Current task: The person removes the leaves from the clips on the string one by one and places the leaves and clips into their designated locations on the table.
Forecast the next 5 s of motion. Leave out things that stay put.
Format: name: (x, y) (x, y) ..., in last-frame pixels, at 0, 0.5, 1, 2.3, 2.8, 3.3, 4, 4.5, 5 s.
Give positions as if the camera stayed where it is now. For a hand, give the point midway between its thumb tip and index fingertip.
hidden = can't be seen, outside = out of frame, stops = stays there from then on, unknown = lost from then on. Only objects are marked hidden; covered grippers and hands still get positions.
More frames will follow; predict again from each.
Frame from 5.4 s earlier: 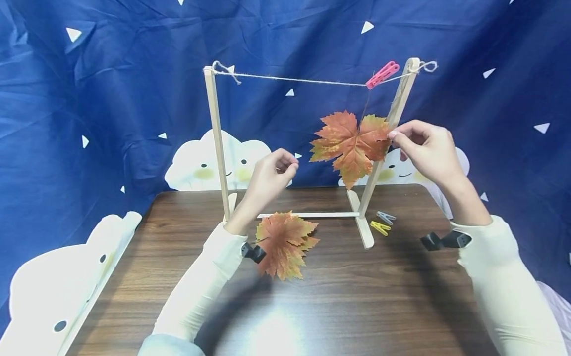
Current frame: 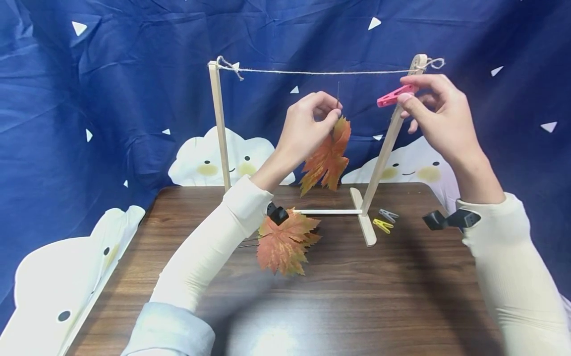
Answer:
orange maple leaf: (327, 157) (313, 169) (311, 183) (296, 210) (292, 224) (286, 235) (285, 242) (288, 244) (289, 245)
pink clothespin: (396, 96) (395, 122) (398, 141) (403, 168) (404, 182) (407, 195) (405, 213) (405, 218) (404, 221)
left hand: (346, 111) (323, 123) (306, 140) (270, 180) (263, 199) (254, 217) (255, 232) (254, 243) (254, 253)
right hand: (406, 90) (406, 119) (406, 142) (405, 171) (407, 185) (411, 196) (411, 214) (410, 218) (408, 220)

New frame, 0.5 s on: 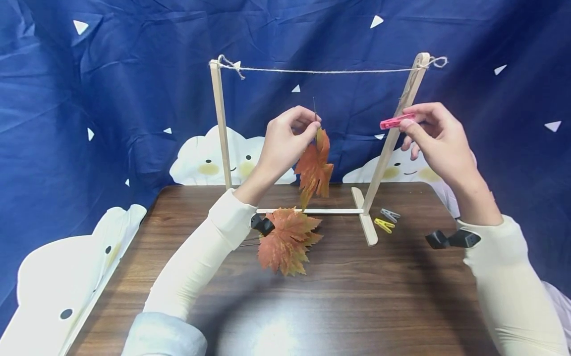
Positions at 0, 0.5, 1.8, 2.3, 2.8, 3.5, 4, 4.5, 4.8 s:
orange maple leaf: (314, 168) (312, 183) (297, 210) (293, 224) (287, 234) (287, 242) (289, 244) stops
pink clothespin: (397, 122) (400, 140) (405, 168) (406, 182) (409, 195) (407, 213) (407, 218) stops
left hand: (324, 123) (308, 139) (271, 180) (264, 198) (255, 216) (256, 232) (255, 243) (255, 252) (255, 255)
right hand: (408, 118) (409, 141) (407, 171) (409, 185) (413, 196) (412, 213) (411, 218) stops

